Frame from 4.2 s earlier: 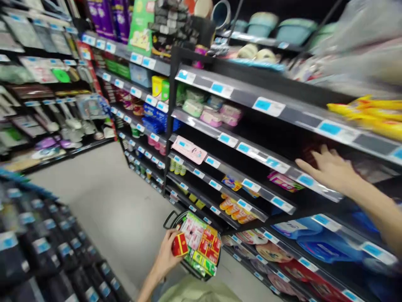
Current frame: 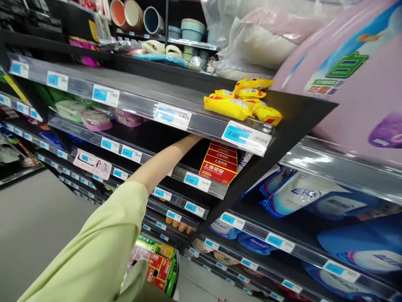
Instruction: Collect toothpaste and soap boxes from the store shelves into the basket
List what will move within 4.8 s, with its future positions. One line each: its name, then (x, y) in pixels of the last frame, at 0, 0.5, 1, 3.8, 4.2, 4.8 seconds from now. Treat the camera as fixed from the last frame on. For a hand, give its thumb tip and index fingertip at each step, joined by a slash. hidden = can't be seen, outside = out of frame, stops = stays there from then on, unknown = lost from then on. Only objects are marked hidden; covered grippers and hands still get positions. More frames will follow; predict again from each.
red soap box: hidden hidden hidden outside (131, 300) (114, 299)
red soap box: hidden hidden hidden (151, 299) (140, 289) (132, 287)

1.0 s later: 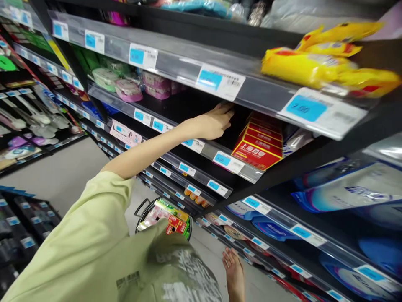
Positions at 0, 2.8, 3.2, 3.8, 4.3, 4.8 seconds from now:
red soap box: hidden (167, 247) (156, 240) (146, 237) (151, 243) (163, 258)
red soap box: hidden (170, 244) (163, 235) (158, 233) (172, 248) (171, 275)
left hand: (233, 123)/(235, 116) (168, 249)/(165, 243) (159, 249)/(155, 236) (147, 244)/(151, 229) (157, 243)/(155, 228) (171, 267)/(166, 249)
right hand: (232, 251)/(230, 249) (203, 292)/(206, 301) (183, 250)/(184, 250) (158, 234)/(161, 229) (171, 242)/(176, 235) (158, 292)/(172, 255)

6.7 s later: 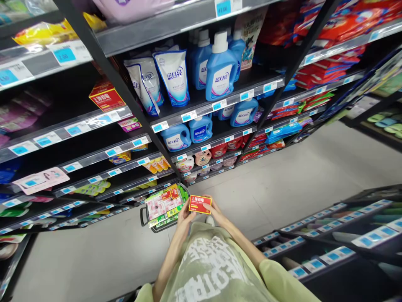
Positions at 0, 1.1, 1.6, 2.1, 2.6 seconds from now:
red soap box: (200, 205) (201, 209) (200, 213) (200, 217) (200, 213)
right hand: (204, 203)/(202, 198) (209, 196)/(207, 197) (208, 197)/(208, 197) (205, 202)/(206, 200) (206, 203)/(205, 205)

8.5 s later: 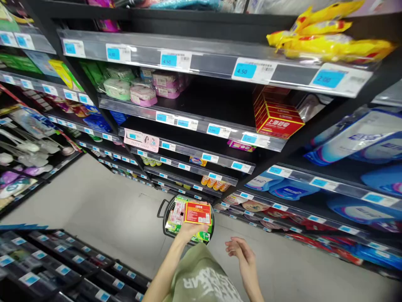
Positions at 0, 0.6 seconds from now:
red soap box: (198, 213) (260, 265)
left hand: (207, 225)/(205, 208) (248, 267)/(257, 244)
right hand: (233, 243)/(232, 240) (273, 274)/(264, 261)

